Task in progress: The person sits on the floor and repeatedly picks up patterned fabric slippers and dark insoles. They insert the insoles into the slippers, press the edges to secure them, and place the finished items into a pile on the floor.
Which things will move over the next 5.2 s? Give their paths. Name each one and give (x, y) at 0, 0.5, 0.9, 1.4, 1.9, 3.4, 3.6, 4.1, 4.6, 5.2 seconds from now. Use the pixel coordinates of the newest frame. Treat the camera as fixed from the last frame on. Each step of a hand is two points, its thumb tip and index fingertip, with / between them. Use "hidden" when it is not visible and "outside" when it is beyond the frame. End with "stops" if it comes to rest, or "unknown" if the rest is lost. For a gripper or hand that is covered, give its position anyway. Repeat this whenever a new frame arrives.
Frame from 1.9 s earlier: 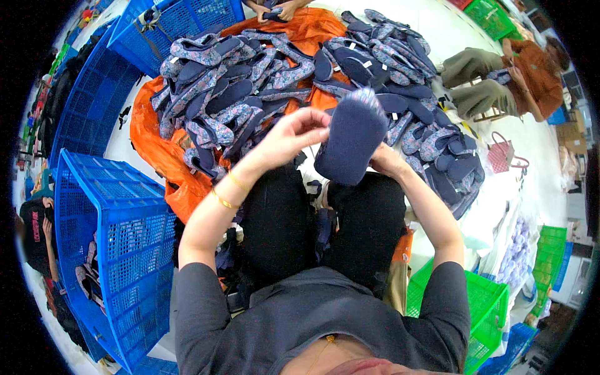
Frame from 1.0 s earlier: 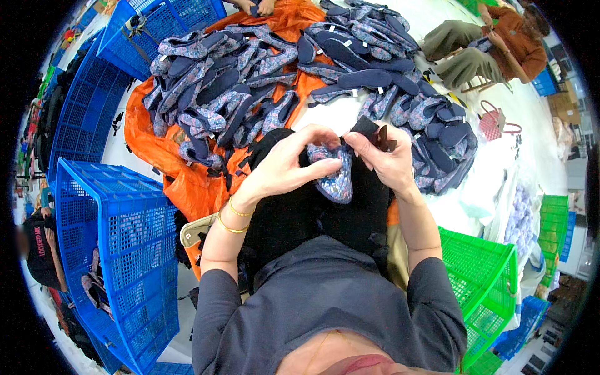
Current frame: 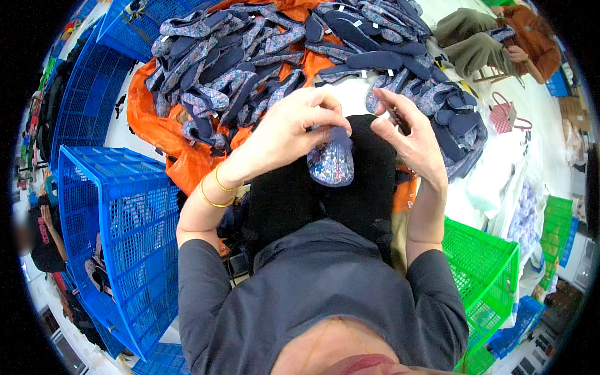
floral slipper with navy sole: (331, 159) (332, 154) (330, 158) (330, 161) (327, 161) (343, 100) (361, 104) (320, 116) (302, 140) (322, 148)
dark thread snips: (394, 114) (364, 132) (361, 130) (359, 129) (367, 128) hidden hidden (357, 181) (375, 143) (364, 95)
left hand: (331, 135)/(342, 129) (338, 113)/(349, 105) (336, 118)/(356, 111) (344, 112)/(356, 105) (335, 159)/(333, 146) (342, 192)/(360, 187) (341, 181)/(345, 160) (296, 133)/(308, 118) (294, 147)/(313, 140) (313, 173)/(322, 155)
right hand: (371, 120)/(373, 99) (350, 139)/(355, 123) (342, 141)/(352, 128) (345, 137)/(347, 127) (367, 138)/(362, 124) (380, 140)/(347, 136) (359, 152)/(362, 124) (327, 192)/(357, 143) (361, 145)/(370, 126) (369, 108)/(365, 99)

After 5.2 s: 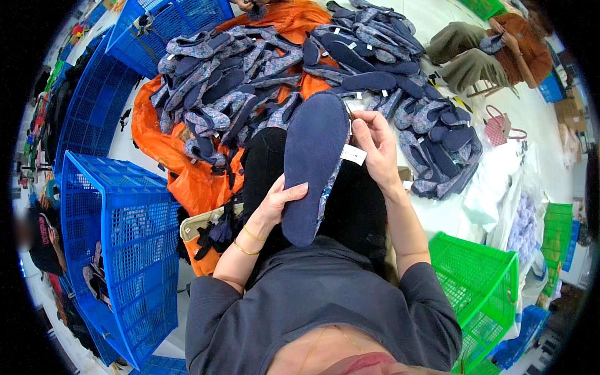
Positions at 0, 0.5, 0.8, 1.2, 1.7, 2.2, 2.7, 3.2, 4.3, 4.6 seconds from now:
floral slipper with navy sole: (314, 165) (254, 81) hidden hidden hidden hidden hidden hidden hidden hidden
floral slipper with navy sole: (457, 139) (457, 139) (457, 139) (457, 139) (457, 139) (451, 137) (344, 76) (322, 149) (305, 180) (305, 172)
dark thread snips: (351, 114) hidden hidden hidden hidden hidden (390, 120) (367, 131) (367, 139) (350, 147)
left hand: (304, 188)/(315, 172) (251, 90)/(256, 83) (288, 87)/(288, 76) (294, 108)/(298, 107) (310, 109)/(314, 107) (301, 102)/(305, 102) (343, 53)/(336, 40) (321, 170)/(315, 140) (312, 165)/(322, 155) (301, 136)/(311, 131)
right hand: (355, 126)/(352, 118) (399, 126)/(395, 125) (439, 158)/(437, 159) (446, 146)/(443, 147) (441, 149)/(439, 150) (450, 145)/(448, 147) (378, 130)/(378, 120) (343, 142)/(340, 131) (338, 145)/(339, 134) (340, 156)/(344, 136)

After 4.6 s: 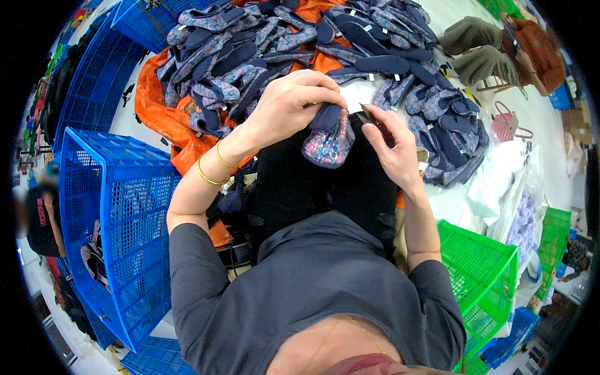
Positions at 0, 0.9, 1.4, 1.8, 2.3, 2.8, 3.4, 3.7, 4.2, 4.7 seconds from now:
floral slipper with navy sole: (328, 141) (332, 141) (334, 145) (327, 152) (325, 159) (331, 156) (340, 94) (325, 136) (347, 132) (338, 142)
dark thread snips: (375, 120) (373, 118) (396, 108) (377, 138) (346, 145) (396, 118) (386, 150) (372, 122) (379, 139) (385, 115)
left hand: (327, 104)/(339, 99) (344, 99)/(358, 93) (343, 88)/(343, 85) (327, 154)/(330, 142) (325, 162)/(328, 152) (333, 169)/(338, 155) (340, 175)/(348, 170) (284, 165)/(295, 142) (335, 158)/(340, 141) (329, 160)/(341, 155)
right hand: (365, 128)/(369, 108) (354, 121)/(366, 109) (392, 117)/(393, 110) (366, 145)/(369, 130) (342, 156)/(347, 137) (380, 135)/(387, 121) (368, 150)/(361, 133) (356, 123)/(352, 113) (351, 138)/(364, 112) (372, 114)/(378, 99)

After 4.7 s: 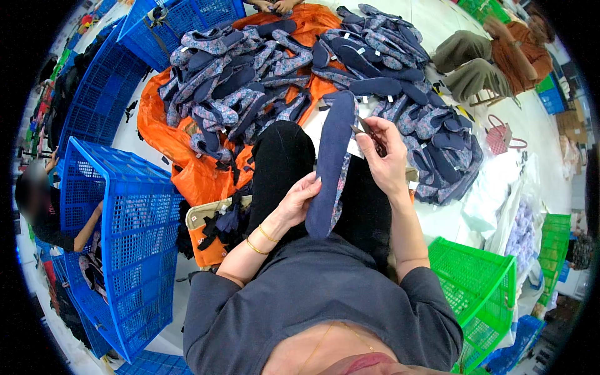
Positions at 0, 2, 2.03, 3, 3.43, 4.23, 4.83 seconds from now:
floral slipper with navy sole: (332, 164) (220, 47) stops
floral slipper with navy sole: hidden (320, 97) (320, 95) (341, 151) (341, 157) (338, 174) (337, 177)
dark thread snips: (372, 137) hidden hidden (374, 133) (374, 131) (384, 146) (378, 159)
left hand: (321, 181)/(333, 177) (310, 86)/(299, 59) (310, 92)/(303, 61) (324, 169)/(341, 134) (322, 177)/(348, 138) (340, 162)/(340, 138) (339, 171)/(339, 144)
right hand: (360, 137)/(366, 122) (346, 152)/(349, 140) (350, 148)/(354, 139) (356, 136)/(359, 142) (358, 136)/(356, 143) (362, 147)/(356, 147) (355, 152)/(362, 147)

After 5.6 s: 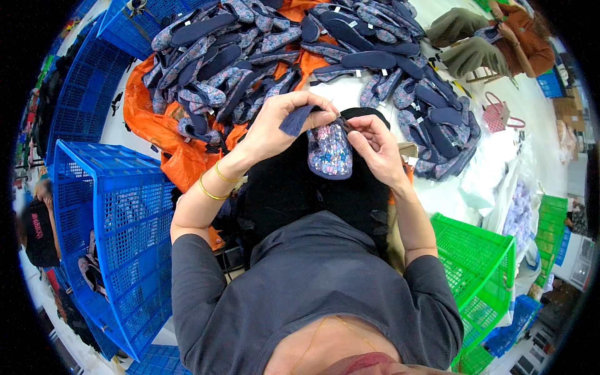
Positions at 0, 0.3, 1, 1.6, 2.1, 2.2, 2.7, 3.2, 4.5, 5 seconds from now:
floral slipper with navy sole: (330, 151) (329, 154) (330, 149) (329, 147) (331, 146) (330, 147) (330, 145) (330, 145) (201, 38) (171, 46)
dark thread snips: (354, 130) (347, 128) (355, 120) (355, 115) (363, 119) (362, 119) (369, 105) (378, 116) hidden hidden
navy fabric strip: (296, 119) (293, 125) (306, 113) (297, 113) (330, 106) (330, 107) (304, 78) (271, 151) hidden hidden
left hand: (328, 118)/(331, 114) (322, 123)/(321, 123) (331, 116)/(331, 105) (322, 114)/(321, 107) (341, 108)/(345, 96) (341, 110)/(345, 97) (324, 77)/(327, 72) (279, 169)/(288, 151) (172, 51)/(203, 37) unknown
right hand: (350, 137)/(349, 125) (345, 137)/(346, 128) (355, 129)/(354, 119) (352, 124)/(354, 115) (343, 126)/(351, 113) (342, 126)/(349, 114) (357, 120)/(360, 99) (354, 136)/(352, 104) (410, 119)/(407, 119) (416, 146)/(415, 147)

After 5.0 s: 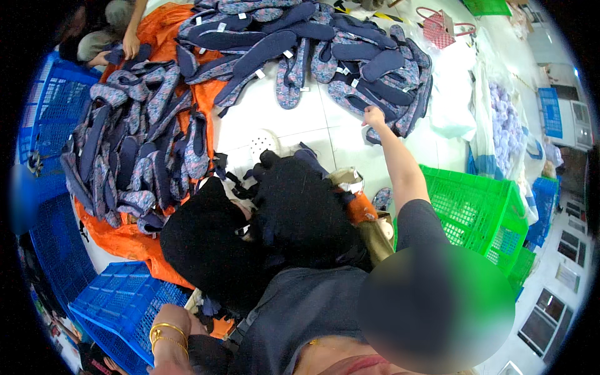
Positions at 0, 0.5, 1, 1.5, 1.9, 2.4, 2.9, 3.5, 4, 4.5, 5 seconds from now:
floral slipper with navy sole: (352, 99) (351, 100) (314, 104) (229, 243) (235, 258) (234, 265) (230, 261) (232, 261) (229, 259) (227, 256) (209, 246)
dark thread snips: hidden hidden (338, 90) (232, 208) (238, 236) (244, 233) (242, 235) (240, 232) (266, 236) (230, 252) hidden
right hand: (365, 114)/(364, 114) (371, 117)/(365, 110) (325, 94)/(326, 99) (236, 243)/(211, 226) (236, 264)/(216, 241) (217, 251)/(216, 239) (240, 250)/(235, 228) (230, 244)/(232, 228) (261, 248)/(261, 228) (235, 265)/(231, 245) (255, 264)/(245, 235)

